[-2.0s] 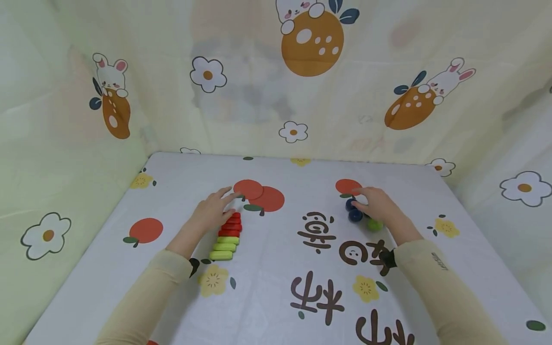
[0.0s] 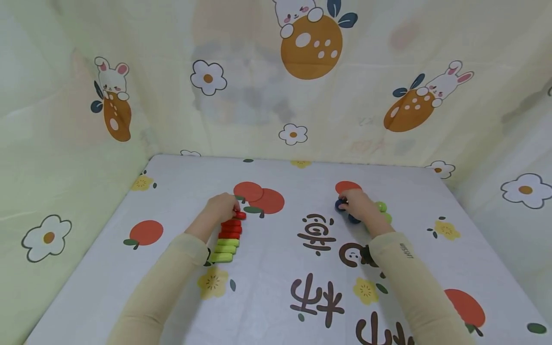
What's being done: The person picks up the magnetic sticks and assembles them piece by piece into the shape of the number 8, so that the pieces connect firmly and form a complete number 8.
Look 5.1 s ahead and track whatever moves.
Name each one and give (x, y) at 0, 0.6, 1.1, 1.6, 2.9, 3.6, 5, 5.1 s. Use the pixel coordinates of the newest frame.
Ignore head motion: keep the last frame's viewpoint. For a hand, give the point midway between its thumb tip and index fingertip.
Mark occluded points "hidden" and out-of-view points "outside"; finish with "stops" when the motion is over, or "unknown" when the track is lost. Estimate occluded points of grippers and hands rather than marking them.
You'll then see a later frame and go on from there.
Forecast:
red magnetic stick: (239, 216) (250, 215) (258, 214) (267, 213) (287, 212) (289, 212) hidden hidden
dark blue magnetic ball: (341, 205) (330, 207) (323, 209) (313, 212) (300, 212) (300, 212) (291, 207) (291, 207)
left hand: (248, 212) (258, 212) (265, 211) (273, 210) (294, 208) (298, 209) (300, 205) (300, 205)
right hand: (347, 202) (336, 205) (329, 207) (321, 209) (308, 208) (309, 208) (327, 198) (331, 197)

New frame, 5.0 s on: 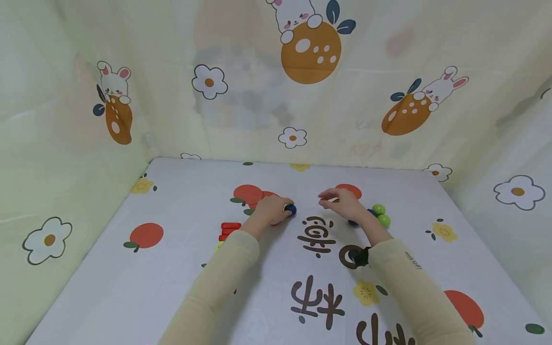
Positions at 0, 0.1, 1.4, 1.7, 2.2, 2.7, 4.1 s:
dark blue magnetic ball: (291, 209) (290, 209) (280, 212) stops
dark blue magnetic ball: (353, 221) (353, 221) (354, 219) (353, 218) (351, 217) (341, 216) (308, 217)
left hand: (300, 207) (300, 207) (292, 211) (288, 214) stops
right hand: (327, 200) (331, 199) (356, 211) (356, 212) (356, 213) (348, 212) (317, 212)

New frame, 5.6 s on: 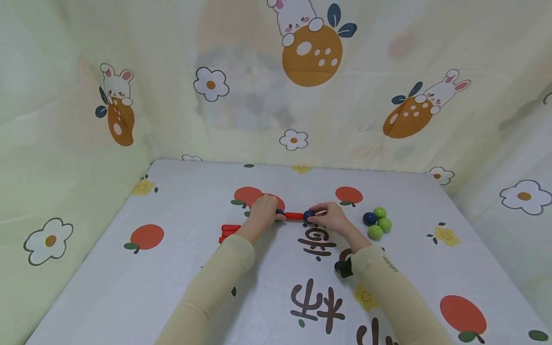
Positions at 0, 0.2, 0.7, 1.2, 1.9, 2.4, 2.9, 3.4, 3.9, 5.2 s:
red magnetic stick: (231, 227) (231, 227) (231, 227) (231, 227) (231, 227) (232, 227) (231, 226) (233, 220) (247, 221) (272, 228)
left hand: (289, 215) (289, 214) (288, 212) (266, 196) (244, 219) (242, 224) (240, 223) (242, 219) (257, 218) (282, 228)

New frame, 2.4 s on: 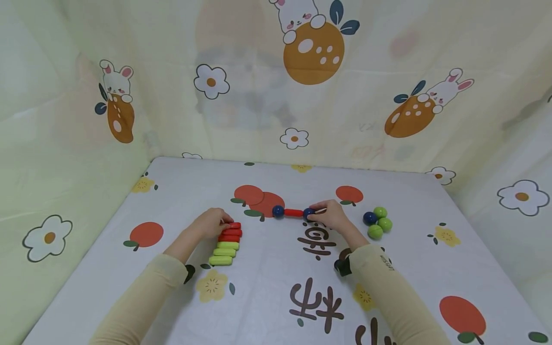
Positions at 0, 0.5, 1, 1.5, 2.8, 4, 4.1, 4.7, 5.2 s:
red magnetic stick: (232, 225) (231, 225) (233, 219) (247, 220) (272, 227) (276, 224) stops
left hand: (241, 223) (240, 222) (242, 218) (257, 217) (282, 227) (286, 221) (286, 221) (287, 211) (287, 207)

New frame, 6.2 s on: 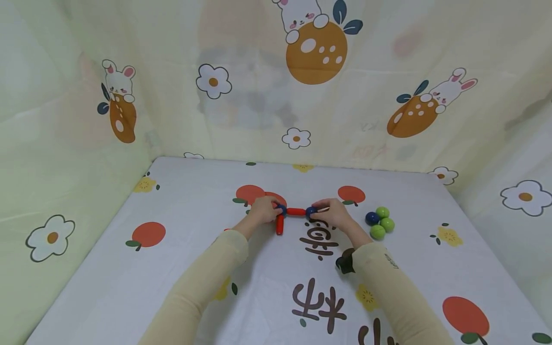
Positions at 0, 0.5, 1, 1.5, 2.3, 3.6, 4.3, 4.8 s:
green magnetic ball: (378, 232) (378, 232) (378, 232) (378, 232) (376, 232) (340, 234) (309, 236) (292, 238)
right hand: (319, 208) (331, 208) (351, 210) (370, 215) (381, 226) (347, 231) (318, 232) (301, 235)

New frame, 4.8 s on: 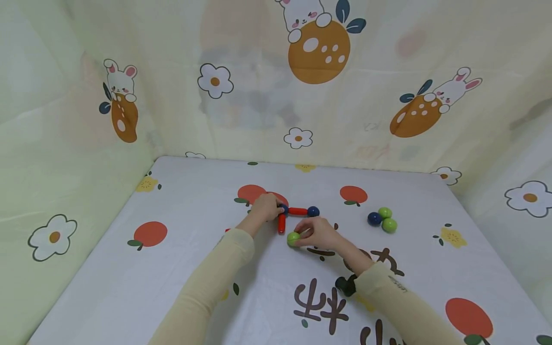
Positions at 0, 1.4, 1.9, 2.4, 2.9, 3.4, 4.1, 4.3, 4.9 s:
green magnetic ball: (293, 239) (281, 238) stops
left hand: (292, 208) (292, 208) (292, 208) (291, 209) (291, 208) (292, 208) (275, 207) (264, 213) (250, 228)
right hand: (303, 236) (293, 234) (314, 210) (323, 206) stops

